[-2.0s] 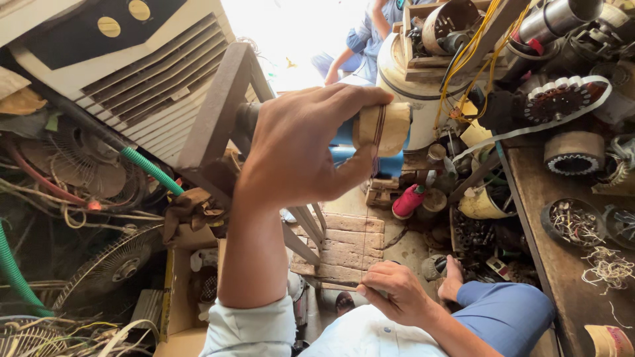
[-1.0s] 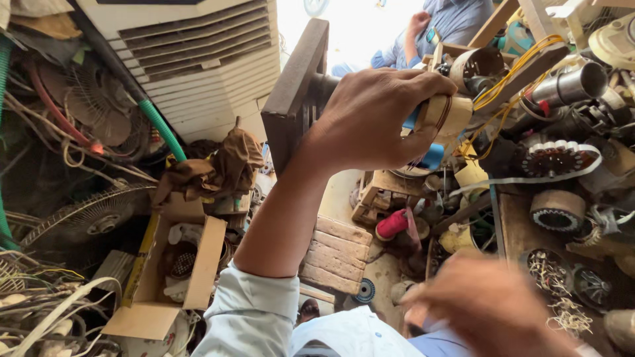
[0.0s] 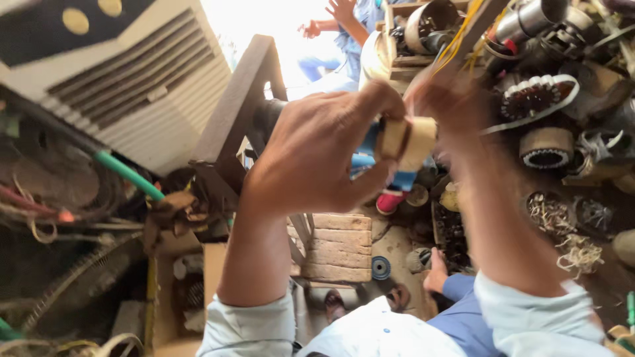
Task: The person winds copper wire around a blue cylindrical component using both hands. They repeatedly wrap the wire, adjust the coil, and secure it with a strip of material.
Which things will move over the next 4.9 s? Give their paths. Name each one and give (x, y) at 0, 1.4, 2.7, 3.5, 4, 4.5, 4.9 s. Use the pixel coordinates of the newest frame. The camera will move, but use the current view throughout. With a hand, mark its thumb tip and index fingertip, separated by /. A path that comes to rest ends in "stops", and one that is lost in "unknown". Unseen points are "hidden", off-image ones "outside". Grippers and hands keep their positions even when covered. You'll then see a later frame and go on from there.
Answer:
copper winding wire: (404, 140) (405, 164) (428, 140) (421, 132) (412, 144) (404, 161) (406, 157)
left hand: (388, 152)/(388, 112) (398, 176)/(408, 140) (397, 150)/(413, 109) (400, 144)/(415, 104) (400, 160)/(416, 121) (397, 174)/(411, 140) (398, 174)/(411, 140)
right hand: (413, 116)/(419, 115) (430, 158)/(441, 149) (451, 184)/(451, 180) (384, 262)/(380, 249) (400, 259)/(399, 264) (409, 226)/(417, 229) (395, 262)/(404, 256)

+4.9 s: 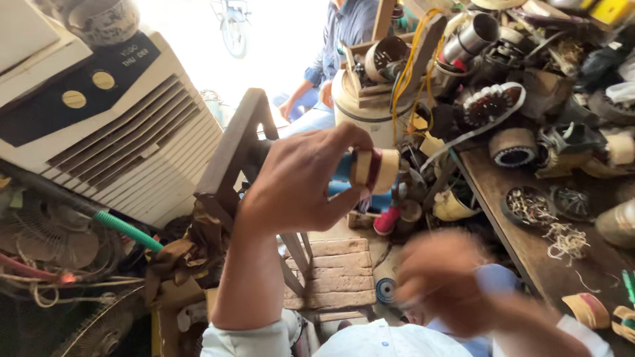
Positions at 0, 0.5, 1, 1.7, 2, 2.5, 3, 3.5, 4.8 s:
copper winding wire: (374, 170) (377, 170) (377, 175) (364, 153) (380, 169) (375, 166) (370, 161) (370, 154) (370, 153)
left hand: (362, 183)/(366, 152) (361, 190)/(365, 148) (363, 187)/(368, 150) (346, 170)/(349, 136) (356, 188)/(361, 149) (357, 190)/(361, 148) (351, 188)/(355, 145) (355, 176)/(358, 136) (341, 170)/(347, 135)
right hand: (381, 266)/(389, 260) (404, 233)/(400, 232) (406, 202)/(407, 204) (356, 238)/(355, 231) (376, 165)/(380, 166) (365, 179)/(367, 187) (347, 209)/(350, 221) (356, 230)/(352, 246) (362, 220)/(343, 217)

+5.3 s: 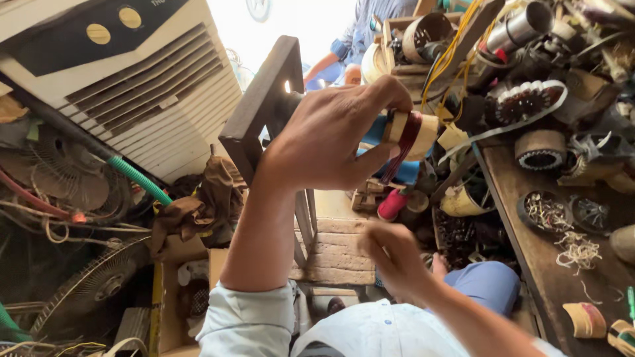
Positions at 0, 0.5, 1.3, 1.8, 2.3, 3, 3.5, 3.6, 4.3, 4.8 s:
copper winding wire: (409, 136) (418, 143) (416, 140) (417, 137) (421, 125) (426, 141) (424, 151) (425, 142) (413, 136) (423, 151)
left hand: (389, 144)/(405, 107) (391, 151)/(411, 113) (394, 150)/(412, 111) (396, 155)/(410, 105) (401, 144)/(414, 90) (404, 154)/(418, 107) (398, 161)/(417, 117) (395, 152)/(416, 113) (391, 151)/(402, 105) (398, 163)/(411, 118)
right hand: (379, 227)/(377, 239) (389, 243)/(400, 243) (387, 201)/(399, 186) (379, 205)/(381, 202) (369, 214)/(371, 214) (481, 151)/(476, 163) (474, 132)/(471, 150) (396, 151)/(398, 165) (419, 250)/(430, 258) (428, 208)/(427, 206)

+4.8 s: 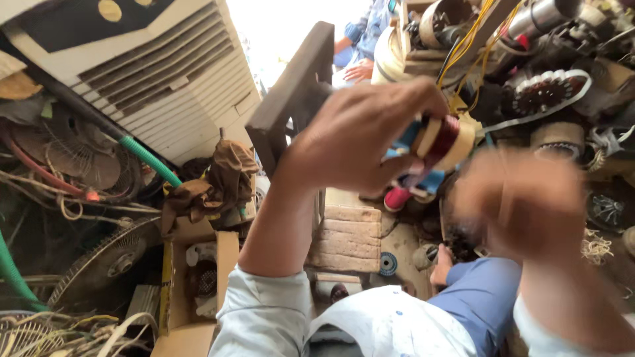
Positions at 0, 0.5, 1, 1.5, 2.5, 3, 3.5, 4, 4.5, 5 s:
copper winding wire: (443, 141) (441, 142) (438, 141) (445, 146) (428, 134) (431, 127) (434, 128) (438, 120) (441, 110) (460, 110)
left hand: (417, 153)/(435, 106) (424, 154)/(438, 106) (421, 155)/(441, 103) (422, 157)/(443, 106) (412, 145)/(434, 99) (416, 142)/(439, 91) (418, 144)/(441, 88) (412, 139)/(433, 84) (405, 132)/(422, 73) (420, 132)/(439, 81)
right hand: (444, 200)/(442, 198) (426, 213)/(421, 200) (459, 141)/(459, 131) (465, 126)/(468, 121) (406, 166)/(401, 163) (386, 176)/(388, 185) (376, 206)/(396, 206) (379, 234)/(389, 233) (402, 225)/(405, 234) (413, 220)/(418, 223)

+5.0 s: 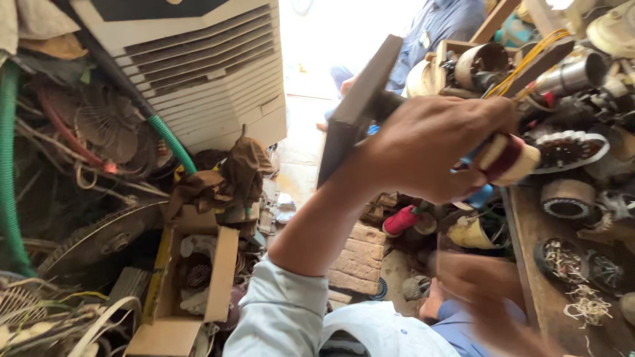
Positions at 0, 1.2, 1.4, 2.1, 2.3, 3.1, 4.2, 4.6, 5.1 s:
copper winding wire: (506, 158) (494, 173) (480, 159) (494, 174) (478, 164) (512, 154) (513, 166) (504, 156) (510, 148)
left hand: (474, 172)/(507, 130) (473, 173)/(503, 133) (470, 164)/(505, 127) (486, 178)/(527, 143) (484, 176)/(527, 134) (485, 172)/(521, 119) (491, 184)/(526, 134) (488, 170)/(521, 119) (482, 163)/(511, 117)
right hand: (441, 255)/(444, 259) (515, 168)/(527, 167) (416, 225)/(423, 220) (547, 188)/(534, 199) (423, 198)/(428, 186) (536, 232)/(541, 218) (553, 257)/(541, 259) (420, 285)/(420, 283) (406, 269)/(407, 263)

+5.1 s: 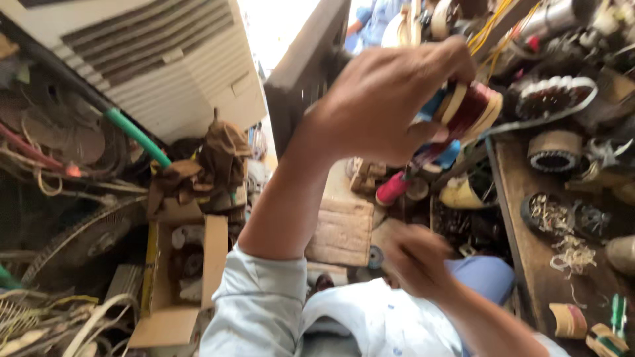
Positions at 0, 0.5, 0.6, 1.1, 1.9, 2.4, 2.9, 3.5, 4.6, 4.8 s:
copper winding wire: (469, 110) (451, 105) (459, 118) (443, 108) (436, 120) (427, 109) (450, 111) (450, 101) (412, 109) (425, 119)
left hand: (437, 130)/(459, 77) (431, 124)/(455, 68) (433, 134)/(456, 82) (415, 119)/(442, 74) (417, 128)/(445, 88) (404, 123)/(430, 73) (424, 124)/(449, 81) (423, 114)/(446, 67) (412, 136)/(438, 87) (419, 154)/(448, 115)
right hand: (372, 245)/(372, 238) (368, 244)/(370, 248) (458, 208)/(451, 213) (422, 256)/(421, 259) (416, 118)/(422, 103) (387, 158)/(384, 165) (455, 245)/(445, 245) (487, 210)/(472, 241) (382, 149)/(386, 132) (417, 114)/(419, 98)

